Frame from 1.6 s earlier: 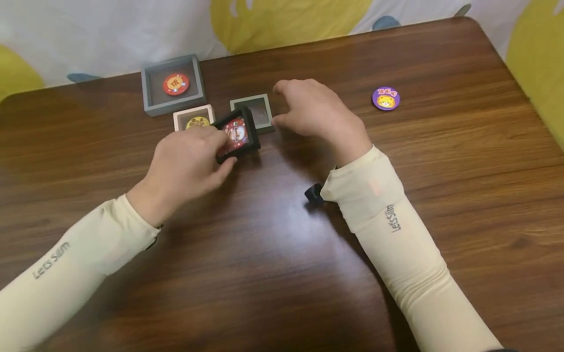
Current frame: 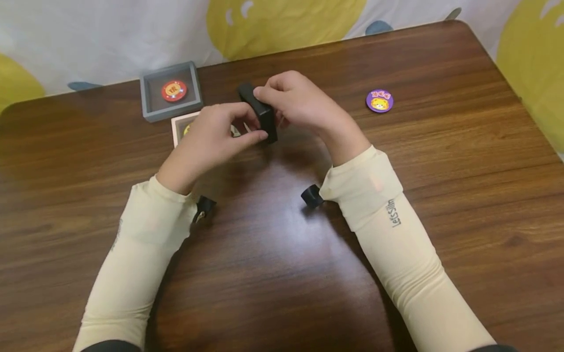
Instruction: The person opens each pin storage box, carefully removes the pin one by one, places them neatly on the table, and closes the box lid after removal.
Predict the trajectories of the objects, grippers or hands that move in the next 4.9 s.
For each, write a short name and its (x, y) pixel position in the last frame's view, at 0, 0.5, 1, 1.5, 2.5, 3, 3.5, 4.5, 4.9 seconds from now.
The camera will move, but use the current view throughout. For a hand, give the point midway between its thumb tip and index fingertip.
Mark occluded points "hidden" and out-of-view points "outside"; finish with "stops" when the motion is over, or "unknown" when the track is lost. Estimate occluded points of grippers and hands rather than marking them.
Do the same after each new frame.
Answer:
small black pin box: (259, 112) (254, 101) (249, 106) (254, 102) (251, 100) (254, 99) stops
left hand: (259, 134) (247, 104) (245, 114) (252, 123) (252, 125) (255, 110) (252, 108) stops
right hand: (257, 106) (255, 101) (253, 110) (253, 106) (248, 101) (250, 97) (256, 94) (267, 79) (265, 85)

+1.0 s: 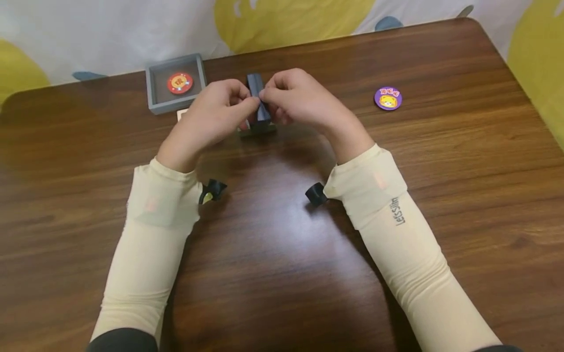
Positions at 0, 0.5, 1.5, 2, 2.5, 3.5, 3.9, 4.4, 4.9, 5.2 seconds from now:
small black pin box: (258, 101) (264, 97) (261, 95) (263, 95) (266, 92) (265, 89) (266, 91) (264, 93) (263, 95) hidden
left hand: (254, 109) (261, 118) (261, 120) (264, 105) (261, 104) stops
right hand: (262, 105) (262, 102) (258, 96) (260, 92) (266, 89) (278, 74) (275, 80) (271, 94) (272, 100) unknown

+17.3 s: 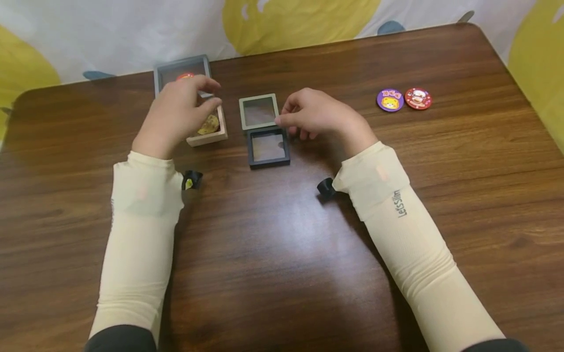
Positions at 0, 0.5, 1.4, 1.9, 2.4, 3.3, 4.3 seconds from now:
large grey pin box with orange pin: (183, 81) (184, 83) (183, 91) (182, 94) (181, 93) (237, 66) (262, 77)
left hand: (221, 100) (206, 102) (190, 109) (191, 115) (184, 111) (232, 105) (245, 115)
right hand: (276, 127) (276, 128) (275, 127) (275, 128) (275, 126) (267, 91) (275, 78)

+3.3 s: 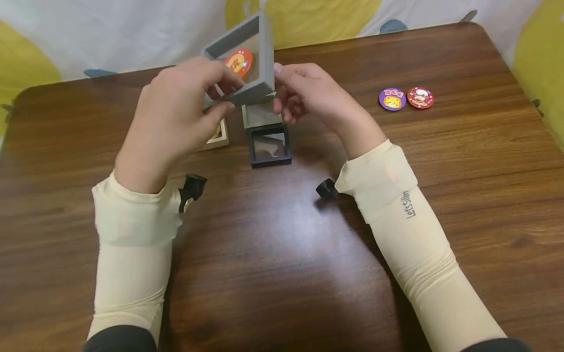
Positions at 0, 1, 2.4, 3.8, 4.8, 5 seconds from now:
large grey pin box with orange pin: (239, 64) (263, 74) (269, 97) (270, 109) (273, 104) (270, 105)
left hand: (233, 103) (246, 113) (249, 101) (268, 120) (276, 123) (272, 120)
right hand: (269, 89) (277, 76) (269, 92) (273, 106) stops

